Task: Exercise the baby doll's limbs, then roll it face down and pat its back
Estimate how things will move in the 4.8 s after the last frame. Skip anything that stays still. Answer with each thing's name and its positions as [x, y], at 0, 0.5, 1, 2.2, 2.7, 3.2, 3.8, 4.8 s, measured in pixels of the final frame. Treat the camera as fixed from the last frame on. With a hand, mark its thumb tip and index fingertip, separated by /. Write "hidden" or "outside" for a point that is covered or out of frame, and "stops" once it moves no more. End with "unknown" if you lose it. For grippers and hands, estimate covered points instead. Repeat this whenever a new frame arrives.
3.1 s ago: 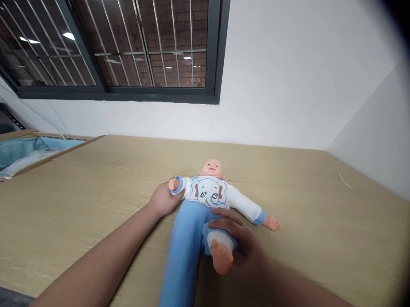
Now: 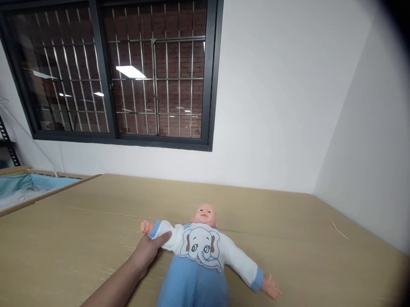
baby doll in blue overalls: [199, 263] [198, 263] [198, 264] [204, 269] [211, 281] [207, 299] outside outside
left hand: [172, 231]/[169, 231] [165, 227]/[164, 225] [144, 223]/[163, 230] [195, 253]/[185, 230] [204, 278]/[186, 228] [183, 240]/[179, 234] [193, 218]/[209, 201] [212, 215]/[208, 200]
right hand: [203, 211]/[187, 216] outside outside [220, 261]/[215, 252] [233, 262]/[220, 241] [222, 293]/[207, 256] outside/[212, 294] [213, 302]/[207, 278]

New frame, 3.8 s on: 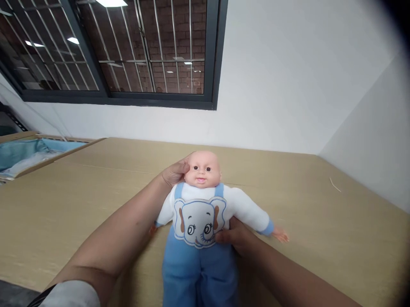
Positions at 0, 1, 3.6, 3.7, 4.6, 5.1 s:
baby doll in blue overalls: [199, 238] [202, 238] [211, 212] [210, 212] [208, 221] [207, 218]
left hand: [193, 168]/[209, 156] [212, 167]/[209, 155] unknown
right hand: [216, 236]/[210, 223] [211, 228]/[206, 214] [222, 210]/[231, 220] [222, 211]/[233, 222] [219, 227]/[214, 229] [217, 223]/[211, 218]

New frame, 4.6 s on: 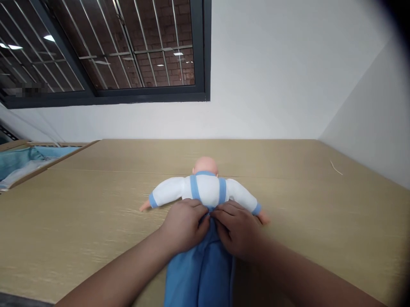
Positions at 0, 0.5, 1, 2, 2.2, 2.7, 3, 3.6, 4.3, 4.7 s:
left hand: [207, 217]/[203, 222] [202, 213]/[205, 214] [200, 216]/[207, 207] [200, 220]/[207, 198] [200, 221]/[203, 194] [201, 221]/[203, 190] [201, 221]/[206, 191] [201, 222]/[207, 191] [202, 222]/[206, 192] [199, 211]/[198, 191]
right hand: [219, 222]/[214, 225] [217, 218]/[210, 214] [216, 219]/[209, 209] [214, 220]/[210, 200] [214, 221]/[212, 194] [213, 221]/[212, 191] [213, 221]/[210, 193] [213, 221]/[212, 192] [213, 222]/[212, 190] [213, 219]/[216, 193]

